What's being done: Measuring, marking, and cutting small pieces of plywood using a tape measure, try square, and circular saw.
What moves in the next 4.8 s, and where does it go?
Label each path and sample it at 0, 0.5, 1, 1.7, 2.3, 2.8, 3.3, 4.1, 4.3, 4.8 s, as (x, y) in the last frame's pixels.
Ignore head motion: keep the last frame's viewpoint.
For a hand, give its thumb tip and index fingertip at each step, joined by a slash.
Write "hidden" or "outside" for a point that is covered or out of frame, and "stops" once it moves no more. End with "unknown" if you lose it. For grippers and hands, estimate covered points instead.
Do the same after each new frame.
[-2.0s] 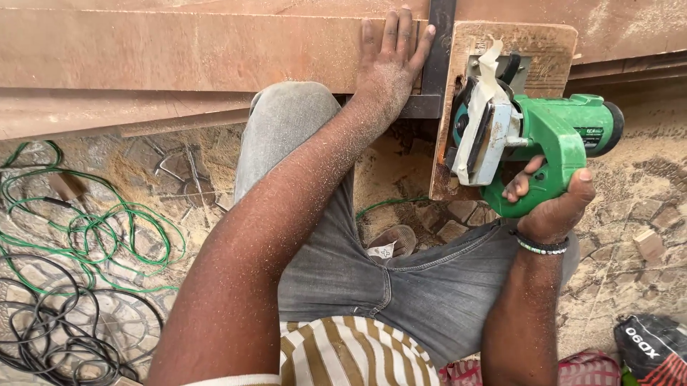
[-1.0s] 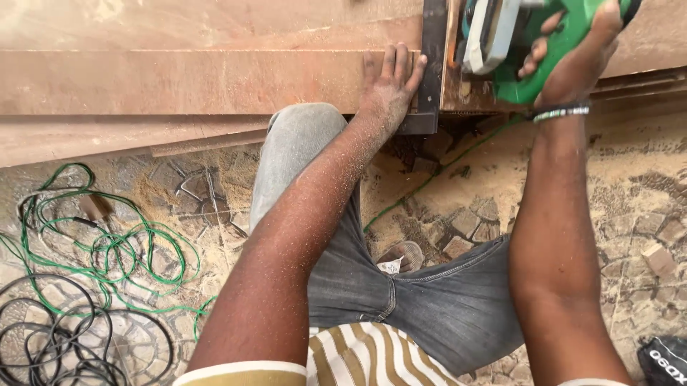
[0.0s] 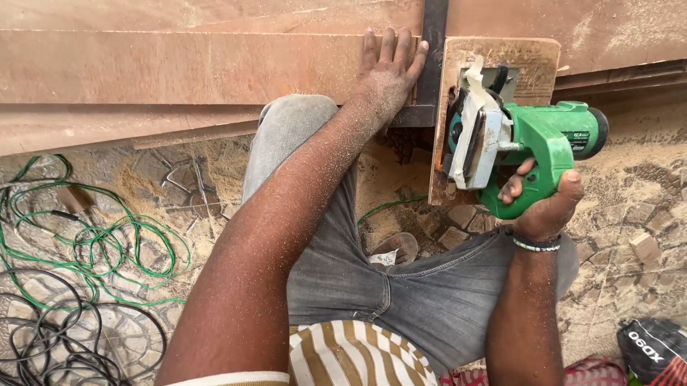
green circular saw: (515, 134) (511, 143) (562, 142) (568, 147) (578, 146) (566, 138) (519, 125) (509, 114) (512, 106) (532, 60)
metal try square: (432, 62) (431, 58) (433, 44) (436, 39) (436, 34) (431, 36) (427, 52) (429, 65) (429, 69) (432, 48)
left hand: (385, 99)/(425, 42) (382, 105)/(423, 51) (380, 126)/(426, 28) (385, 123)/(428, 27) (387, 122)/(428, 26) (383, 119)/(425, 25) (383, 121)/(423, 29) unknown
right hand: (581, 174)/(528, 172) (592, 181)/(532, 177) (640, 204)/(575, 184) (638, 197)/(575, 183) (639, 196)/(581, 180) (615, 178)/(557, 167) (567, 159)/(514, 164) (584, 160)/(527, 162) (582, 152)/(528, 154) (602, 82)/(540, 97)

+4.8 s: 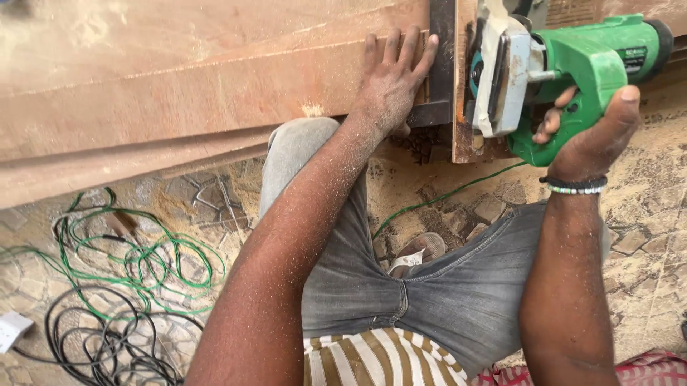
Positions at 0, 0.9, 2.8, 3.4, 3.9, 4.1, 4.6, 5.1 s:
green circular saw: (553, 73) (561, 135) hidden (567, 130) (513, 109) (513, 109) (517, 110) (524, 97)
metal try square: (441, 62) (446, 49) (418, 32) (415, 46) (411, 58) (414, 54) (419, 57) (423, 55)
left hand: (399, 136)/(434, 37) (399, 127)/(437, 31) (379, 115)/(412, 13) (373, 106)/(408, 11) (374, 109)/(403, 10) (371, 109)/(405, 12) (382, 113)/(410, 16) (386, 106)/(410, 10)
right hand: (640, 97)/(565, 111) (634, 162)/(573, 170) unknown

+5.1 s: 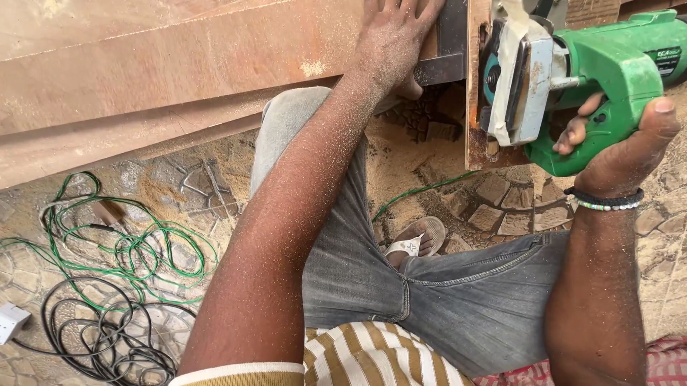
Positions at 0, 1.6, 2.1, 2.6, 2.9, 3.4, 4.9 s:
green circular saw: (574, 77) (646, 86) (637, 106) (631, 120) (627, 127) (616, 124) (627, 135)
metal try square: (452, 38) (527, 20) outside outside outside outside outside
left hand: (411, 94)/outside (410, 96)/outside (416, 79)/outside (426, 81)/outside (466, 44)/outside (461, 28)/outside (460, 33)/outside
right hand: (668, 118)/(585, 127) outside unknown

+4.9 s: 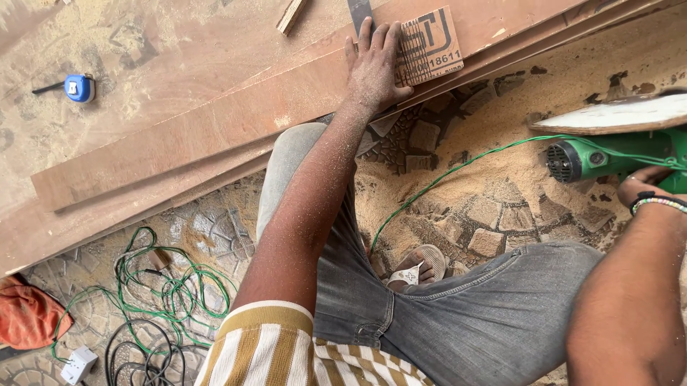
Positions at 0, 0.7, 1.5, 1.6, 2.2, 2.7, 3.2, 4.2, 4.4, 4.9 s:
green circular saw: (625, 145) (619, 127) (633, 114) (629, 114) (630, 122) (627, 133) (619, 137) (618, 154) (608, 155) (598, 160)
metal try square: (362, 16) (367, 72) (376, 46) stops
left hand: (406, 94)/(394, 20) (364, 145)/(361, 53) (441, 117)/(486, 40) (434, 97)/(484, 49) (433, 65)/(463, 46) (363, 149)/(361, 80) (431, 82)/(471, 60) (438, 73)/(457, 64) (427, 84)/(455, 72) (370, 162)/(366, 69)
right hand: (671, 186)/(661, 173) (665, 141)/(660, 133) outside outside outside outside/(684, 137) outside/(668, 157) outside/(673, 185) (679, 208)/(656, 177) unknown

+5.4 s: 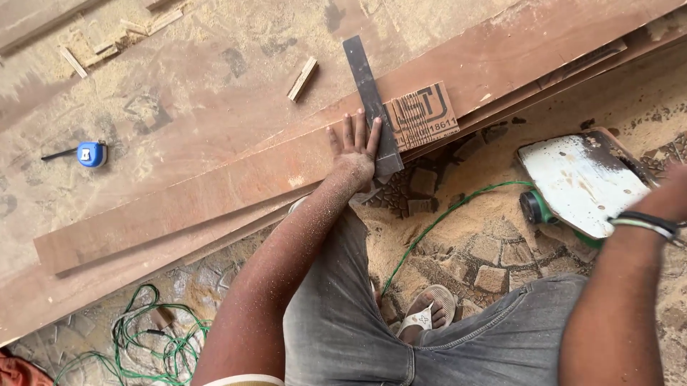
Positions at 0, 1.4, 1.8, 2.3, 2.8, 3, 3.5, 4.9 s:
metal try square: (374, 107) (419, 156) (462, 162) stops
long plywood strip with stamp: (252, 180) (252, 180) (262, 165) (275, 154) (275, 148) (280, 148) (285, 159) (296, 150)
left hand: (353, 173)/(376, 118) (434, 209)/(429, 183) (374, 138)/(377, 92) (406, 134)/(402, 113) (419, 126)/(417, 104) (419, 128)/(416, 105) (417, 126)/(417, 102) (428, 131)/(417, 92)
right hand: (659, 128)/(640, 133) (446, 193)/(451, 199) (466, 183)/(476, 167) (454, 117)/(455, 100) (457, 115)/(458, 96) (461, 115)/(460, 98) (458, 110)/(461, 93) (466, 85)/(464, 82)

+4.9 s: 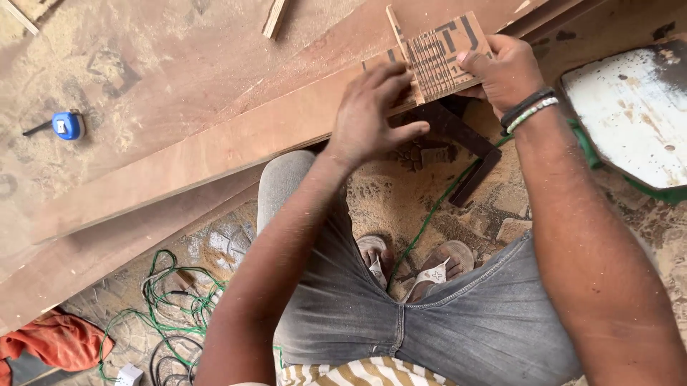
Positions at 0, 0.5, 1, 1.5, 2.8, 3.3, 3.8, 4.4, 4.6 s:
long plywood strip with stamp: (274, 129) (228, 187) (231, 200) (227, 199) (222, 220) (196, 176) (186, 159) (241, 188) (214, 196)
left hand: (415, 114)/(400, 61) (411, 128)/(387, 107) (391, 149)/(387, 123) (394, 152)/(388, 121) (371, 194)/(327, 118) unknown
right hand: (465, 49)/(467, 39) (436, 129)/(456, 62) (425, 136)/(443, 107) (427, 134)/(448, 105) (435, 134)/(458, 114) (464, 134)/(490, 92) (499, 122)/(432, 133) (407, 107)/(409, 121) (405, 120)/(411, 136)

